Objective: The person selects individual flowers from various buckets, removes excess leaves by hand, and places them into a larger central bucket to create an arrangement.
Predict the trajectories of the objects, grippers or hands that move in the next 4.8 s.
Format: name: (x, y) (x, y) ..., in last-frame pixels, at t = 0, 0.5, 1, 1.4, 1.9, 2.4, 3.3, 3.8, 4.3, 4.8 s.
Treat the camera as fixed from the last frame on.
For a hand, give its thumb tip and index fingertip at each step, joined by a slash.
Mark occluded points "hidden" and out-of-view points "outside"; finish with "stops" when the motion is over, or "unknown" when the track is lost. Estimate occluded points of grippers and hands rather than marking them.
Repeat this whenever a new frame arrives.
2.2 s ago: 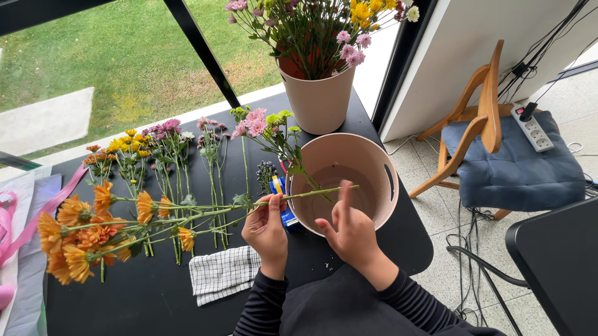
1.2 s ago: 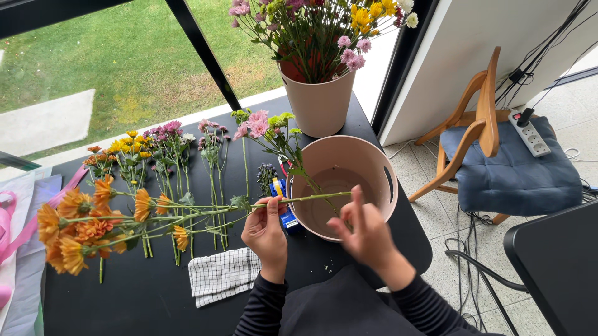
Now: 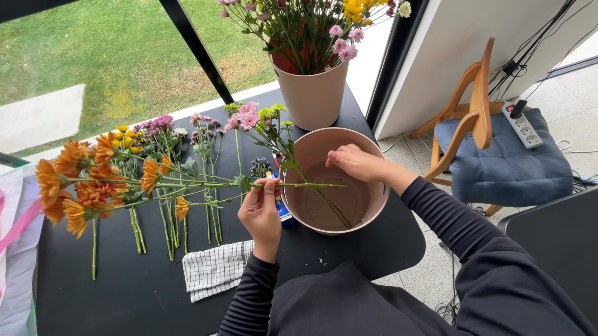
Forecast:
orange chrysanthemum stem: (184, 187) (162, 193) (154, 179) (160, 190) (92, 204) (107, 193) (111, 195) stops
green chrysanthemum stem: (298, 169) (298, 169) (298, 169) (298, 169) (298, 169) (298, 169) (298, 169) (298, 169) (298, 169) (314, 169)
pale pink chrysanthemum stem: (289, 161) (289, 161) (289, 161) (289, 161) (289, 161) (289, 161) (289, 161) (289, 161) (289, 161) (303, 161)
left hand: (270, 182)/(271, 179) (257, 188)/(259, 186) (214, 216)/(214, 206) (172, 225)/(177, 220) (102, 243)/(102, 237) (110, 261)/(115, 254) (115, 262)/(109, 252) (160, 226)/(148, 215) (300, 193)/(294, 174) (324, 176)/(320, 161)
right hand: (331, 153)/(329, 172) (317, 198)/(311, 192) (265, 254)/(265, 252) (208, 257)/(209, 258) (124, 262)/(127, 261) (122, 237)/(124, 238) (118, 240)/(123, 237) (151, 218)/(152, 213) (326, 177)/(328, 163) (322, 178)/(322, 176)

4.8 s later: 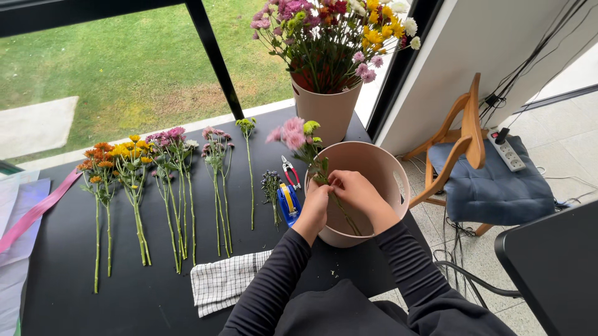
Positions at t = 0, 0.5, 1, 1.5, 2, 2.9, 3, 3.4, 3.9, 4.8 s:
green chrysanthemum stem: (325, 179) (334, 185) (307, 189) (248, 206) (246, 211) (253, 211) (256, 211) (258, 211) (259, 214) (197, 207)
pale pink chrysanthemum stem: (317, 171) (367, 157) (353, 150) stops
left hand: (334, 187)/(329, 173) (336, 186)/(340, 180) (312, 190)/(318, 182) (241, 205)/(243, 198) (230, 213)/(232, 209) (242, 211)/(244, 207) (244, 212)/(246, 207) (248, 211)/(250, 207) (247, 212)/(248, 209) (199, 199)/(199, 192)
right hand: (332, 188)/(332, 186) (364, 177)/(366, 171) (373, 181)/(371, 165) (341, 222)/(363, 189) (347, 205)/(349, 194) (353, 215)/(363, 187) (355, 214)/(377, 185) (355, 215)/(374, 186) (356, 214)/(371, 186) (330, 213)/(333, 210)

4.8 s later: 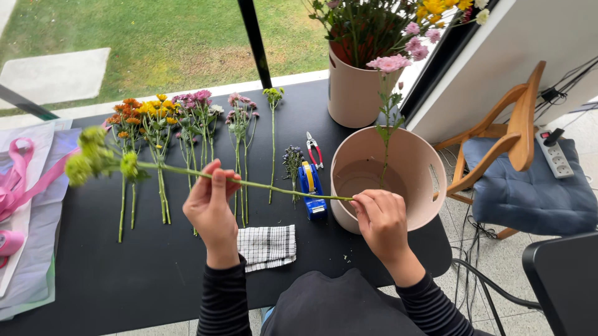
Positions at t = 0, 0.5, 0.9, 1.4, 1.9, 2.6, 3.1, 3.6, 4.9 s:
green chrysanthemum stem: (215, 177) (192, 120) (252, 123) (244, 115) (249, 109) (265, 137) (262, 139) (257, 144) (257, 144)
pale pink chrysanthemum stem: (387, 133) (387, 133) (387, 133) (387, 133) (387, 133) (387, 133) (387, 133) (387, 133) (368, 145)
left hand: (218, 171)/(218, 163) (183, 109)/(185, 104) (254, 111)/(256, 107) (248, 105)/(249, 100) (227, 83)/(227, 80) (248, 235)/(252, 232) (260, 215)/(261, 209) (257, 194)/(260, 187) (358, 198)/(349, 176)
right hand: (351, 201)/(355, 198) (337, 194)/(334, 190) (389, 186)/(403, 159) (364, 182)/(367, 177) (276, 194)/(274, 194) (272, 194)/(272, 202) (272, 195)/(275, 197) (265, 192)/(264, 188) (363, 183)/(358, 177)

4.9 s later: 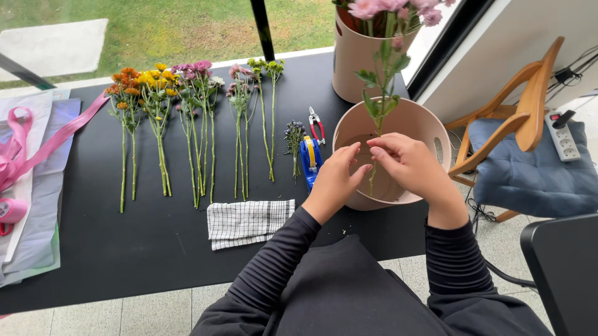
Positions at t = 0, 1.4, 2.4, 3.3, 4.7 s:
pale pink chrysanthemum stem: (381, 110) (243, 154) (237, 160) (245, 155) (245, 155)
left hand: (368, 167)/(360, 145) (300, 152)/(301, 150) (291, 153)/(291, 154) (316, 159)/(312, 156) (315, 158)/(313, 153)
right hand: (375, 150)/(369, 145) (363, 184)/(388, 153) (350, 192)/(373, 158) (374, 180)/(375, 176) (357, 192)/(393, 155)

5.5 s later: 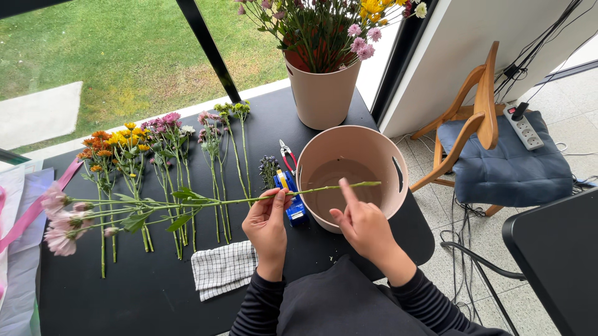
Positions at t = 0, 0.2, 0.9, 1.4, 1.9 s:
pale pink chrysanthemum stem: (215, 203) (214, 203) (217, 204) (213, 203) (165, 215)
left hand: (283, 194)/(282, 188) (282, 194)/(281, 188) (263, 194)/(261, 190) (259, 195)/(258, 191) (215, 215)/(214, 210)
right hand: (331, 214)/(344, 178) (335, 212)/(355, 175) (347, 209)/(368, 173) (344, 223)/(367, 187) (342, 220)/(350, 207)

